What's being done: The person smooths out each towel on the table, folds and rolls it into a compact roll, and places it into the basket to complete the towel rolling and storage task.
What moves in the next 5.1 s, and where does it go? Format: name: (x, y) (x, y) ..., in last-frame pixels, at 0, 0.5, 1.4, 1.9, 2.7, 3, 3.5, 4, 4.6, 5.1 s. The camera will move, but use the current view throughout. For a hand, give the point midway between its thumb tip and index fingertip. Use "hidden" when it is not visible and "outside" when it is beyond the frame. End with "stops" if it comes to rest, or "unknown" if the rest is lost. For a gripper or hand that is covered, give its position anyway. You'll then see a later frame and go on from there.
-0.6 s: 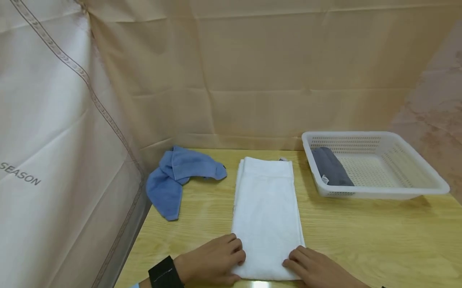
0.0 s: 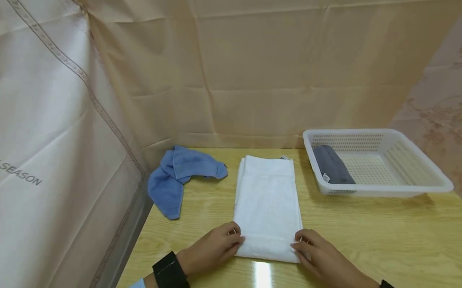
left hand: (244, 246) (243, 247) (247, 237) (245, 233) (247, 224) (247, 230) (246, 224) (245, 219) (243, 222) (244, 216)
right hand: (294, 250) (295, 251) (293, 239) (293, 235) (294, 228) (291, 233) (295, 228) (296, 223) (296, 226) (296, 219)

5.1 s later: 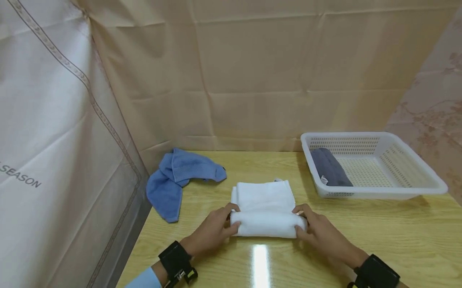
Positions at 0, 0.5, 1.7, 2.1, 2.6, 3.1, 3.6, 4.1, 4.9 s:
white towel: (266, 211) (265, 212) (264, 211) (265, 214) (266, 213) (263, 210) (265, 209) (262, 207) (262, 202)
left hand: (243, 218) (243, 222) (241, 218) (241, 215) (248, 218) (246, 212) (254, 213) (251, 211) (255, 207)
right hand: (294, 221) (292, 218) (291, 218) (290, 214) (289, 212) (281, 214) (278, 206) (268, 213) (267, 203)

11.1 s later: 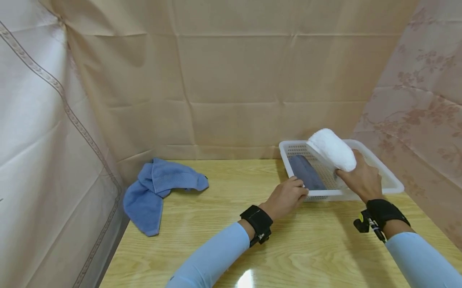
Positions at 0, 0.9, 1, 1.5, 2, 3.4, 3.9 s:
white towel: (332, 150) (331, 154) (331, 155) (330, 157) (328, 159) (323, 164) hidden
right hand: (344, 160) (344, 164) (344, 164) (343, 166) (340, 169) (333, 174) unknown

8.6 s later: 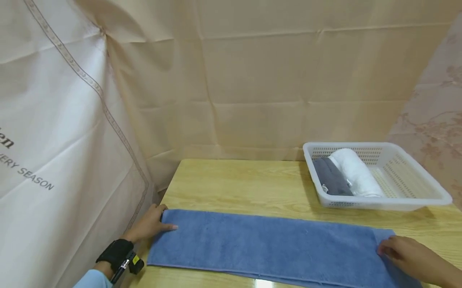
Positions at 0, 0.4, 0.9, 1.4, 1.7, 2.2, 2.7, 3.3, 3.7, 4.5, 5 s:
blue towel: (278, 246) (292, 250) (301, 253) (293, 242) (290, 254) (281, 253) (276, 235) (270, 229) (272, 230) (271, 221) (272, 221)
left hand: (175, 219) (211, 204) (242, 212) (229, 235) (232, 238) (238, 262) (273, 265) (257, 280) (257, 278) (256, 264) (255, 250)

